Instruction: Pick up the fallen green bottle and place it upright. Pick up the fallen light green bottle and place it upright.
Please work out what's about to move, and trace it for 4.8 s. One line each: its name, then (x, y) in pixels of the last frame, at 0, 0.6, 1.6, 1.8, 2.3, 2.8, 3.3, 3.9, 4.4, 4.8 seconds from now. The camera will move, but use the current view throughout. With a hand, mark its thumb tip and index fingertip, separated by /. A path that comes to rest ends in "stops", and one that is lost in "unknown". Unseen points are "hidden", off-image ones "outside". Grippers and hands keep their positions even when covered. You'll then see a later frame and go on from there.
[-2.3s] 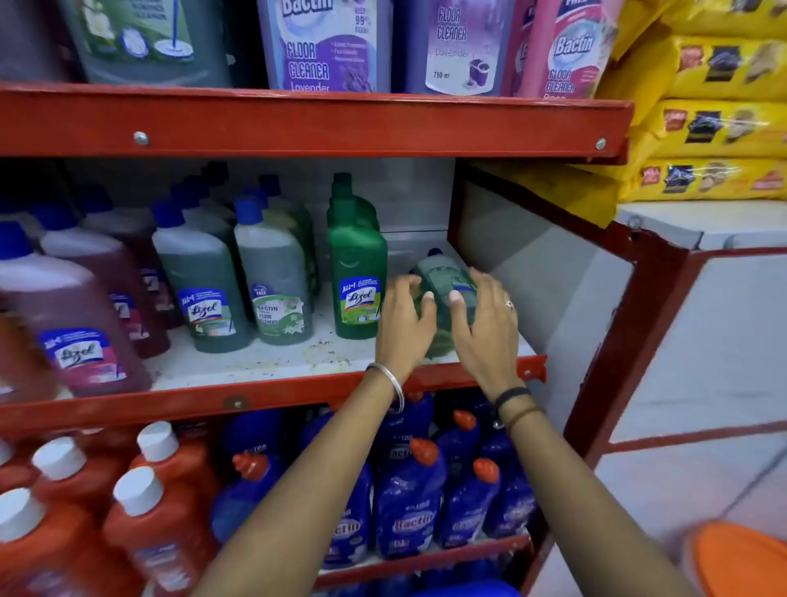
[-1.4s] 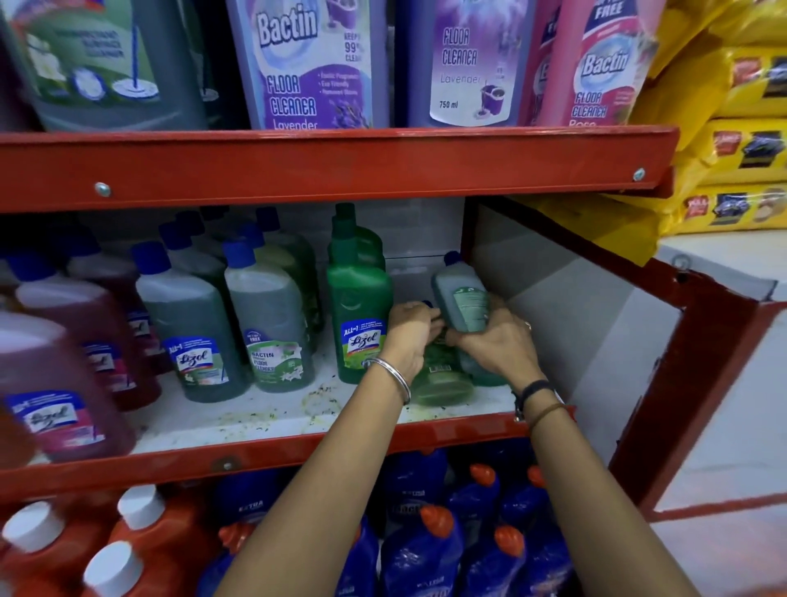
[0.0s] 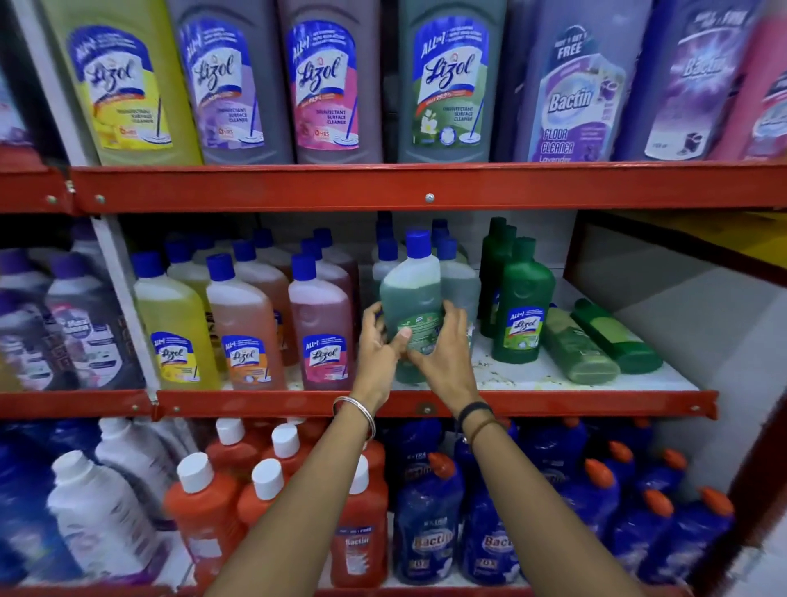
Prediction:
green Lizol bottle with blue cap: (412, 308) (420, 321) (424, 320) (418, 320) (401, 321) stops
light green Bactin bottle with blue cap: (574, 345) (574, 345) (574, 345) (574, 345) (574, 345) (574, 345) (569, 336) (567, 343) (577, 341) (604, 331)
left hand: (407, 331)/(388, 302) (411, 345)/(404, 324) (419, 364)/(400, 323) (416, 370)/(399, 328) (395, 375)/(370, 328) (457, 355)/(455, 321) (583, 350)/(575, 347) (577, 350)/(568, 347) (592, 348)/(581, 331) (614, 352)/(587, 328)
right hand: (401, 342)/(438, 300) (417, 357)/(447, 324) (435, 345)/(446, 337) (436, 338)/(440, 338) (421, 336)/(425, 334) (492, 335)/(491, 327) (590, 343)/(593, 341) (579, 336)/(584, 332) (575, 332)/(591, 328) (580, 323)/(623, 309)

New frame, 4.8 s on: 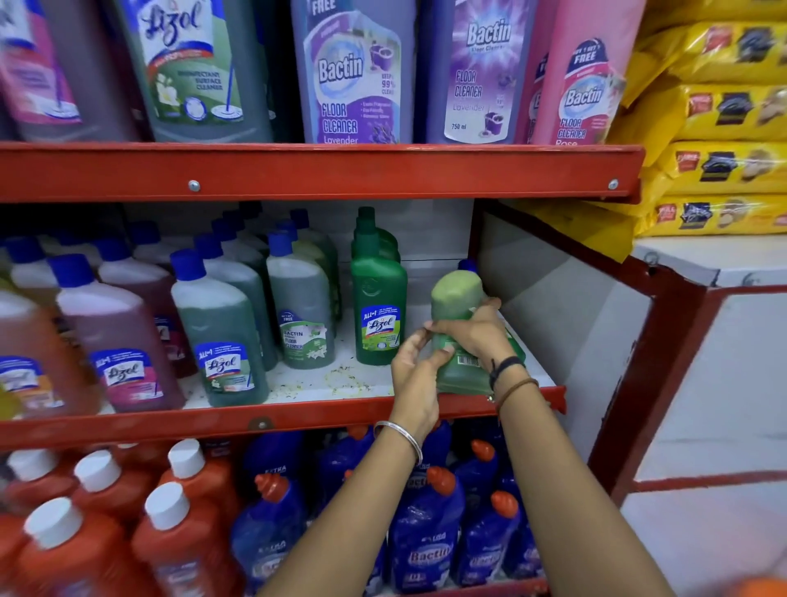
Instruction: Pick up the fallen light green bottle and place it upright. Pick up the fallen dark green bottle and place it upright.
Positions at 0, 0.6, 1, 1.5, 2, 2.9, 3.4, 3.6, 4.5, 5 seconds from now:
light green Bactin bottle with blue cap: (461, 327) (378, 332) (316, 315) (323, 324) (319, 319) (314, 325) (295, 328) stops
dark green Lizol bottle with green cap: (512, 342) (512, 342) (512, 342) (512, 342) (512, 342) (512, 342) (512, 342) (512, 342) (482, 331) (487, 323)
left hand: (452, 353)/(433, 327) (363, 409)/(345, 351) (300, 389)/(296, 334) (310, 389)/(303, 341) (301, 408)/(311, 359) (299, 396)/(286, 341) (280, 407)/(263, 343) (283, 408)/(262, 343) (467, 335)/(464, 338) (465, 334)/(483, 322)
right hand: (423, 323)/(478, 304) (330, 348)/(398, 323) (265, 336)/(336, 309) (292, 334)/(350, 314) (298, 330)/(338, 318) (336, 339)/(341, 340) (318, 346)/(320, 351) (318, 346)/(319, 350) (471, 331)/(492, 324) (471, 338)/(483, 326)

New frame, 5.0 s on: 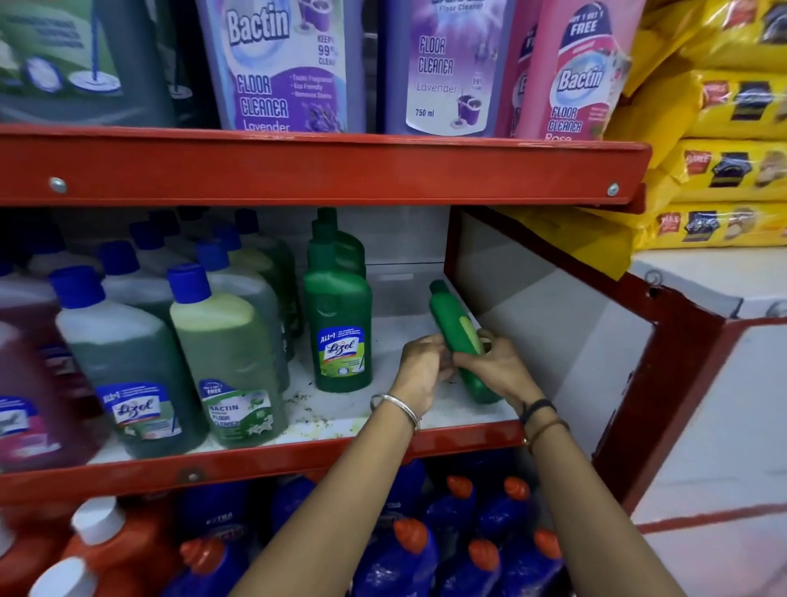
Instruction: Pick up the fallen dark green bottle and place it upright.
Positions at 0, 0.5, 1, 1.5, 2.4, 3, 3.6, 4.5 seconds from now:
dark green Lizol bottle with green cap: (465, 341) (425, 338) (355, 344) (346, 347) (346, 357) stops
left hand: (439, 357)/(459, 343) (403, 372)/(392, 343) (337, 387)/(318, 356) (319, 415)/(310, 365) (294, 428)/(296, 391) (197, 435)/(192, 389) (187, 462)/(187, 403) (56, 431)/(83, 396)
right hand: (446, 361)/(461, 344) (408, 386)/(410, 356) (359, 397)/(364, 357) (355, 395)/(359, 352) (362, 406)/(384, 364) (266, 438)/(273, 389) (245, 444)/(279, 399) (112, 452)/(176, 397)

